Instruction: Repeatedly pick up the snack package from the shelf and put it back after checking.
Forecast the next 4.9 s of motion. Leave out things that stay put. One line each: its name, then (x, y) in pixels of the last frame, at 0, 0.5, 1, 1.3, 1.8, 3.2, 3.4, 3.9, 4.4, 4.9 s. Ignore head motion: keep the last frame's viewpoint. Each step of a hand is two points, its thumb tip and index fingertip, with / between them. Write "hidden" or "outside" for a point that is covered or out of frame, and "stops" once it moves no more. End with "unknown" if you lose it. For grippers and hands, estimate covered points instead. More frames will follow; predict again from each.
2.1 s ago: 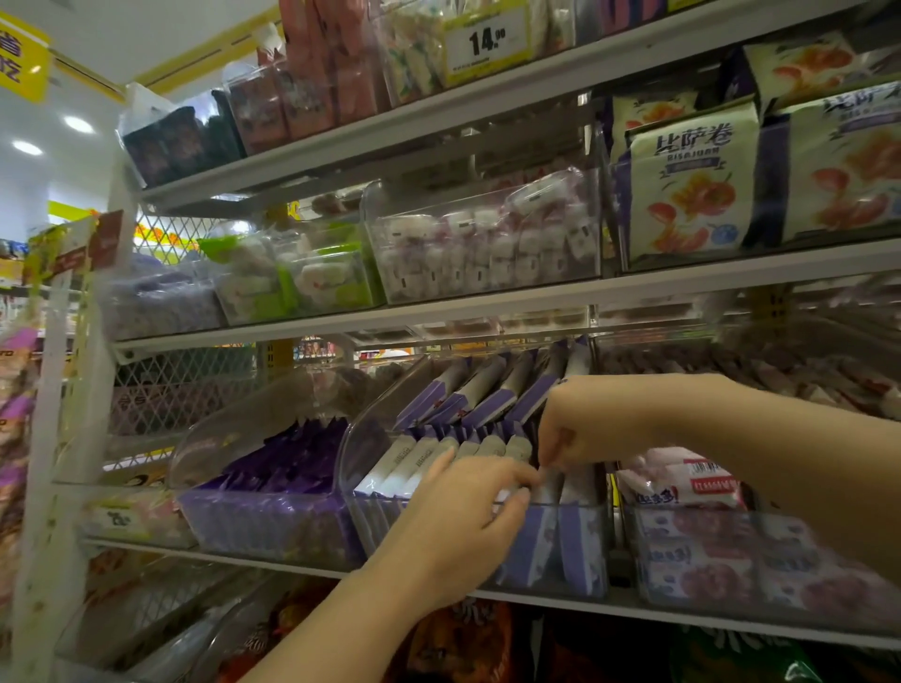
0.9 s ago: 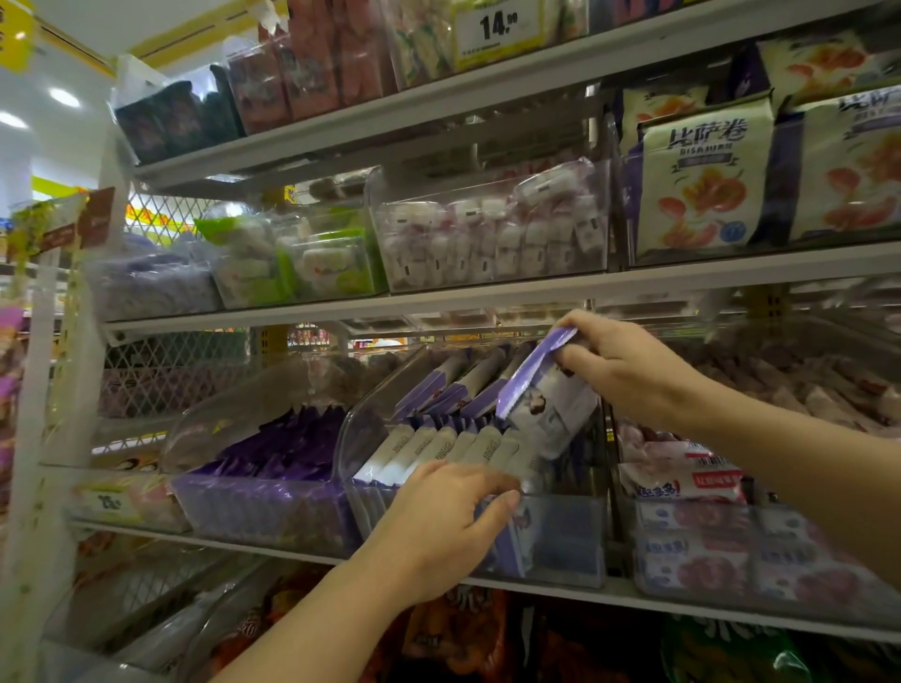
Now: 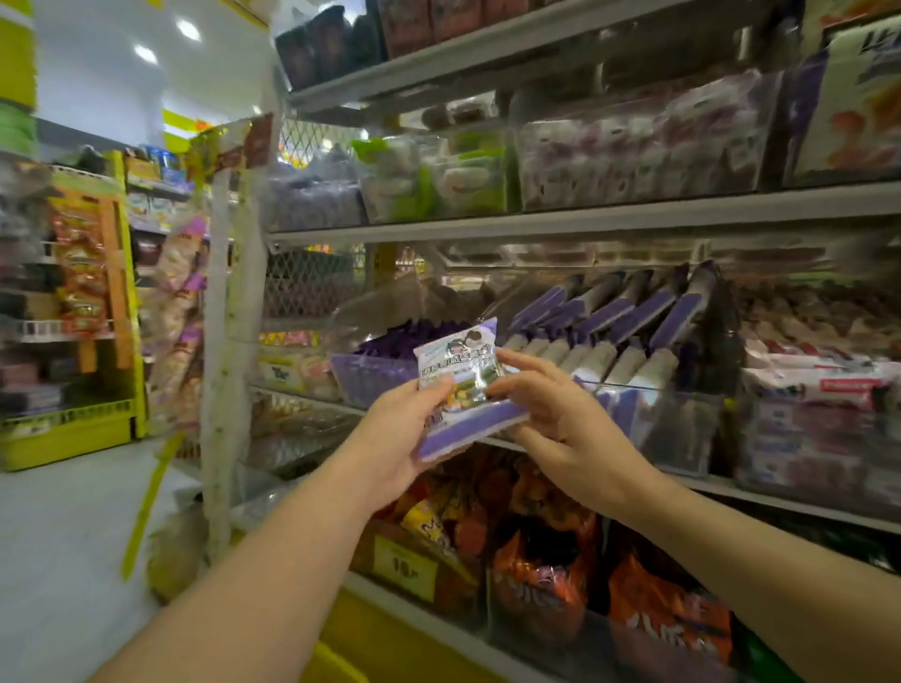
white and purple seaweed roll snack packet: (465, 390) (431, 506) (394, 549) (376, 569) (384, 553) (352, 545) (351, 538) (369, 527) (369, 516) (355, 521)
left hand: (447, 376)/(474, 380) (428, 526)/(420, 478) (398, 558)/(398, 522) (351, 510)/(369, 510) (364, 535)/(378, 520) (381, 529)/(384, 510) (368, 545)/(377, 510) (380, 561)/(384, 517) (358, 529)/(381, 515) (355, 521)/(358, 511)
right hand: (511, 424)/(475, 397) (440, 438)/(424, 452) (410, 477)/(378, 491) (389, 499)/(360, 509) (385, 552)/(364, 569) (364, 559)/(345, 520) (379, 548)/(375, 498) (386, 529)/(383, 500) (384, 514)/(371, 479) (390, 574)/(379, 499)

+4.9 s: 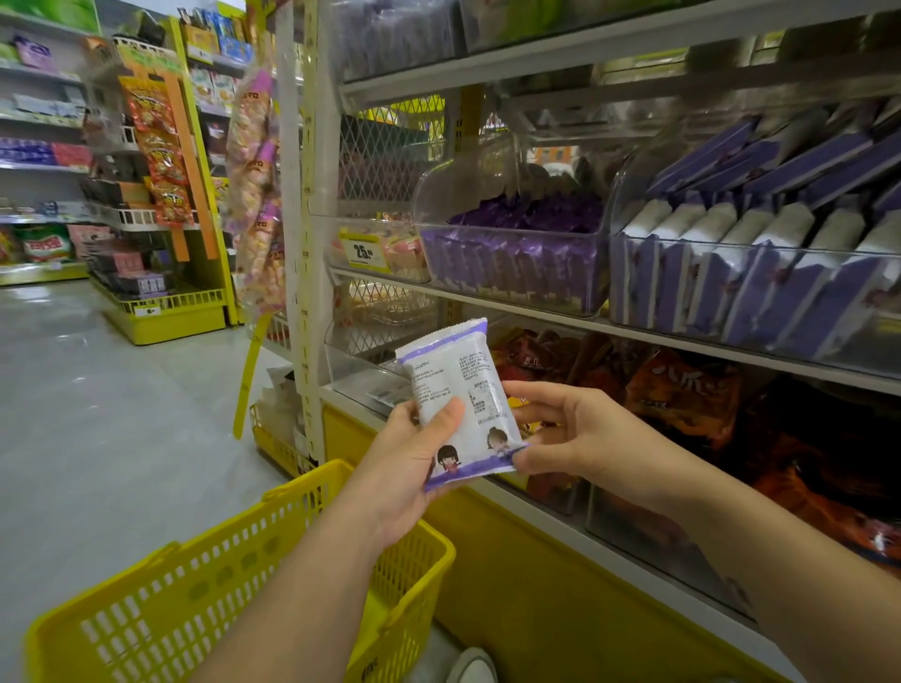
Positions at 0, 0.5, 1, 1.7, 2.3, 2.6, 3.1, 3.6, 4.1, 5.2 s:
white and purple seaweed roll snack packet: (462, 403) (472, 409) (479, 398) (479, 415) (487, 427) (490, 389) (700, 281) outside outside (896, 310)
white and purple seaweed roll snack packet: outside outside outside outside outside outside outside hidden hidden (876, 196)
left hand: (464, 402)/(461, 394) (471, 410)/(483, 369) (487, 405)/(479, 372) (459, 428)/(465, 383) (441, 394)/(459, 415) (522, 364)/(521, 370) (735, 248)/(759, 222) outside (879, 241)/(887, 283) (853, 232)/(876, 250)
right hand: (505, 460)/(488, 382) (483, 480)/(486, 377) (484, 427)/(471, 385) (483, 433)/(458, 390) (501, 436)/(467, 408) (515, 386)/(473, 373) (769, 314)/(755, 254) outside outside outside

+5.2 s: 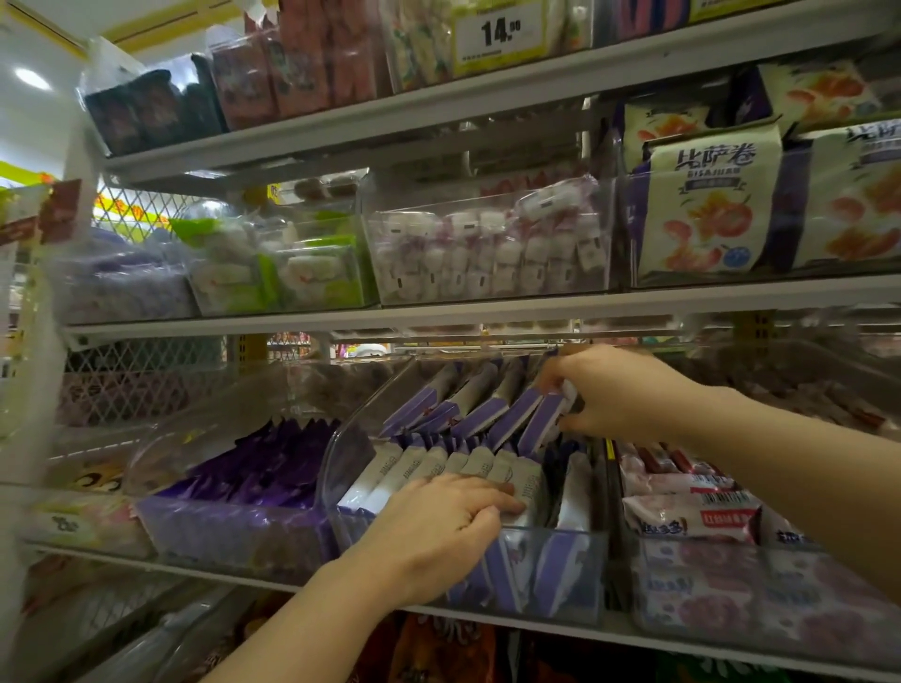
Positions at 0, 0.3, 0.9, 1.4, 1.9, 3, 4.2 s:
white and purple seaweed roll snack packet: (548, 418) (546, 416) (505, 389) (321, 576) outside outside outside
left hand: (498, 502)/(530, 497) (500, 503)/(532, 497) (444, 408)/(509, 447) (305, 612)/(313, 556) outside outside outside
right hand: (556, 417)/(533, 384) (548, 409)/(534, 396) (530, 396)/(524, 385) (302, 625)/(352, 498) outside outside outside

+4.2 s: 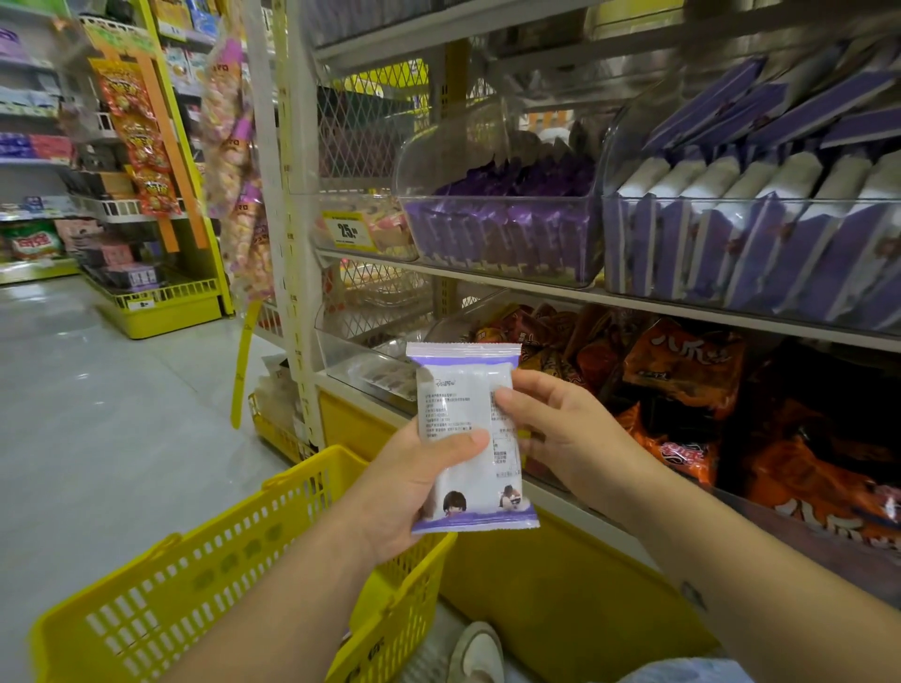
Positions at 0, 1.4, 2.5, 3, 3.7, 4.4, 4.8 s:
white and purple seaweed roll snack packet: (470, 437) (460, 406) (491, 431) (476, 420) (468, 424) (530, 398) (757, 231)
left hand: (486, 445)/(491, 413) (439, 401)/(427, 358) (488, 430)/(491, 374) (458, 418)/(455, 373) (442, 417)/(464, 397) (529, 374)/(545, 340) (749, 201)/(742, 169)
right hand: (496, 394)/(477, 379) (501, 459)/(482, 377) (497, 445)/(483, 411) (482, 434)/(474, 388) (465, 441)/(457, 374) (545, 418)/(520, 341) (865, 265)/(803, 177)

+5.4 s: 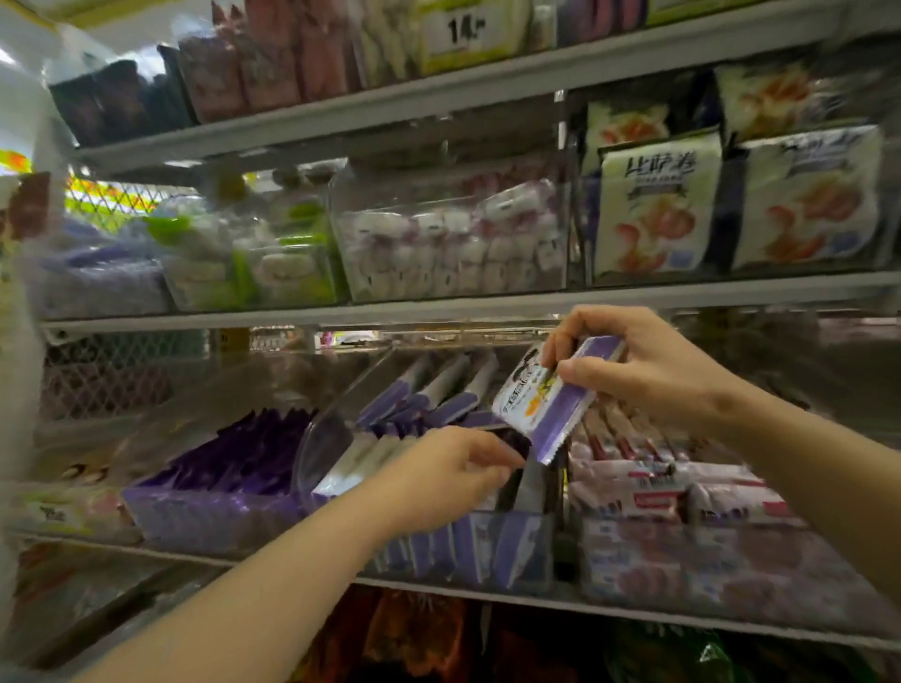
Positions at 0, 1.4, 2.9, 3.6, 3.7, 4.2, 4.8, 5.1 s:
white and purple seaweed roll snack packet: (555, 394) (541, 500) (546, 506) (546, 506) (546, 506) (546, 506) (546, 506) hidden
white and purple seaweed roll snack packet: (394, 391) (394, 391) (399, 387) (408, 373) (395, 363) (337, 393) outside outside
left hand: (507, 466)/(529, 470) (486, 480)/(520, 467) (380, 412)/(393, 386) (389, 386)/(390, 363) (378, 373)/(384, 345) (297, 436)/(302, 383) (89, 666)/(112, 644) outside
right hand: (553, 366)/(550, 368) (498, 465)/(489, 455) (431, 402)/(413, 376) (427, 403)/(425, 392) (423, 406)/(417, 390) (364, 378)/(364, 398) outside/(170, 674) outside

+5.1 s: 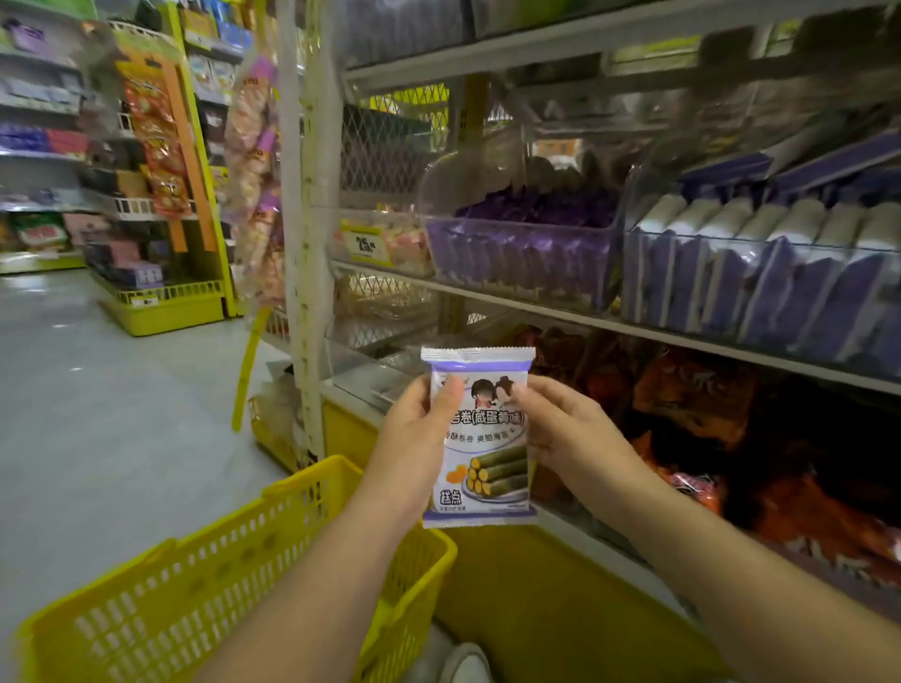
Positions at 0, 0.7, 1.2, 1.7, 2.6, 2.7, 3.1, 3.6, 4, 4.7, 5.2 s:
white and purple seaweed roll snack packet: (480, 437) (498, 454) (484, 460) (520, 390) (479, 404) (494, 414) (499, 415) (474, 403) (494, 412) (483, 422) (476, 431)
left hand: (460, 380)/(473, 376) (460, 397)/(480, 402) (430, 388)/(458, 395) (497, 454)/(494, 402) (480, 406)/(495, 381) (483, 413)/(492, 374) (471, 421)/(469, 366) (449, 406)/(419, 358) (468, 419)/(457, 368) (478, 456)/(459, 370) (436, 397)/(457, 394)
right hand: (505, 392)/(487, 385) (521, 387)/(511, 394) (508, 463)/(482, 478) (539, 395)/(508, 404) (519, 399)/(516, 360) (527, 389)/(526, 354) (519, 387)/(526, 316) (519, 454)/(499, 377) (509, 429)/(492, 374) (481, 451)/(469, 387) (470, 460)/(456, 399)

